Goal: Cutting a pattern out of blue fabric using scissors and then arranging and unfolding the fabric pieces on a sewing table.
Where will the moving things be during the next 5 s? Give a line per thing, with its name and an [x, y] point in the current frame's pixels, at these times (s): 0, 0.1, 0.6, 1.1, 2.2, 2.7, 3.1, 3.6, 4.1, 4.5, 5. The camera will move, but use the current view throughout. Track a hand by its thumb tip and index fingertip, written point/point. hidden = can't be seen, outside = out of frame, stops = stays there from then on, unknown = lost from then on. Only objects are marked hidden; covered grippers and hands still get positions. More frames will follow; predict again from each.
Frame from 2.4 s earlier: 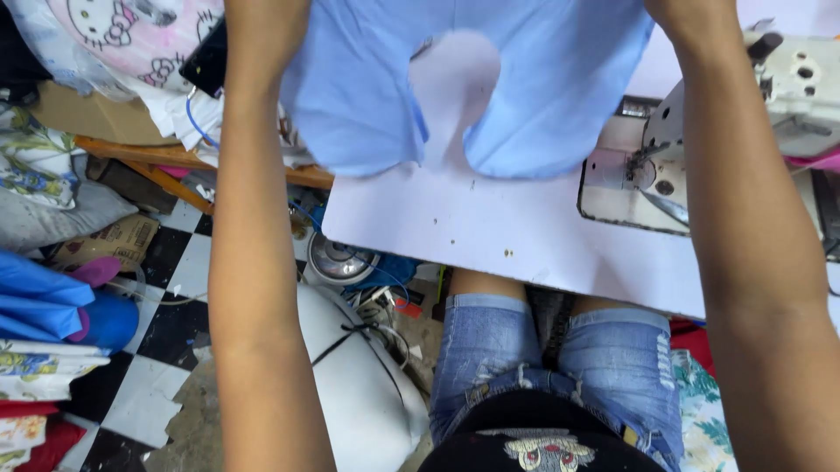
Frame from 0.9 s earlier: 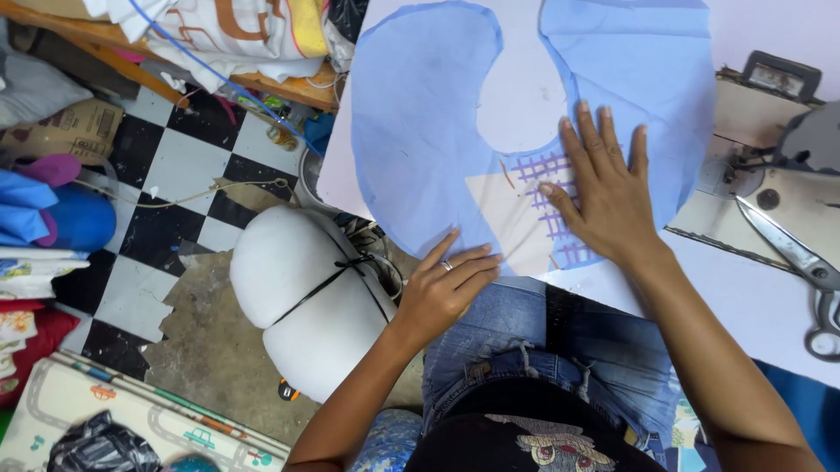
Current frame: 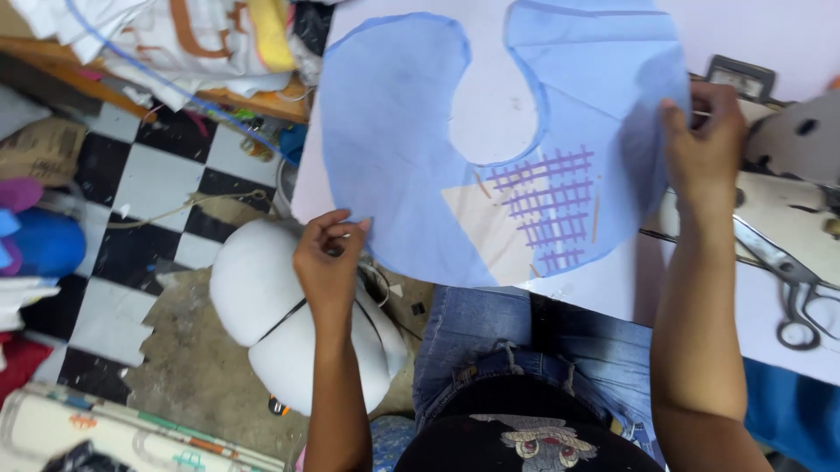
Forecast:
light blue U-shaped fabric piece: [499, 190] [502, 189] [504, 187] [495, 185] [617, 133] [597, 127] [580, 186] [494, 186] [500, 187] [500, 188] [492, 187]
left hand: [363, 222]/[348, 215] [360, 223]/[349, 216] [376, 220]/[352, 207] [359, 222]/[355, 198] unknown
right hand: [672, 104]/[682, 89] [674, 109]/[683, 94] [653, 148]/[676, 154] [648, 151]/[666, 165] [648, 198]/[647, 198] [573, 234]/[576, 208] [603, 245]/[621, 216] [496, 275]/[492, 243] [482, 287]/[493, 243] [556, 122]/[576, 58] [527, 143]/[549, 77]

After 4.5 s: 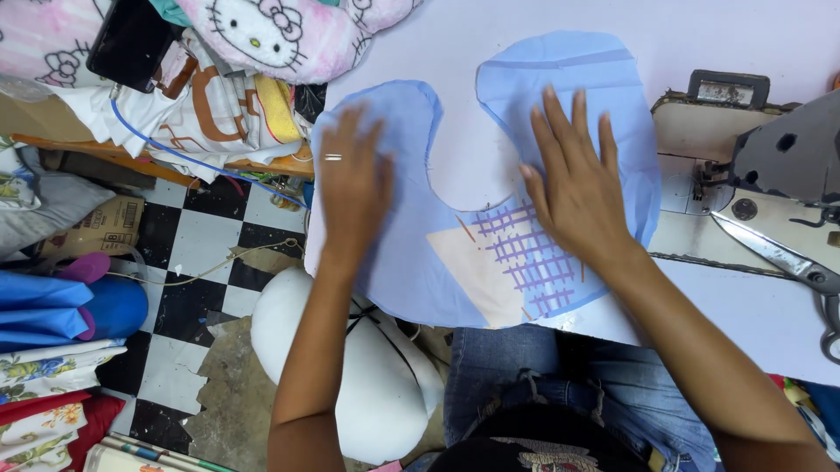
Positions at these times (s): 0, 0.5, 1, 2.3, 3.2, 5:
left hand: [387, 151]/[384, 123] [459, 185]/[445, 128] [506, 163]/[506, 149] [457, 154]/[483, 145] [419, 196]/[391, 145] [427, 178]/[406, 136]
right hand: [525, 166]/[533, 107] [504, 187]/[514, 125] [562, 303]/[559, 293] [560, 294]/[561, 257] [499, 152]/[502, 109] [467, 121]/[483, 68]

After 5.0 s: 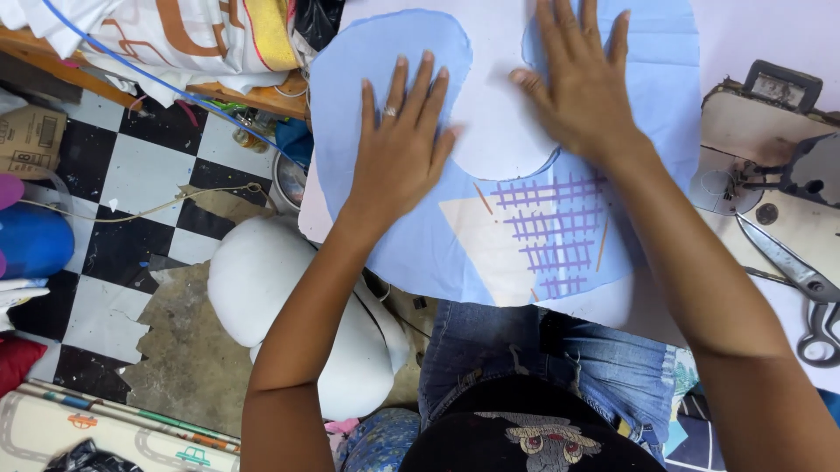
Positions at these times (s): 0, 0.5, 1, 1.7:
light blue U-shaped fabric piece: [505, 203] [504, 197] outside [577, 104]
left hand: [457, 123]/[440, 68] [394, 66]/[357, 25] outside [508, 293]/[504, 265]
right hand: [519, 60]/outside [605, 34]/outside unknown

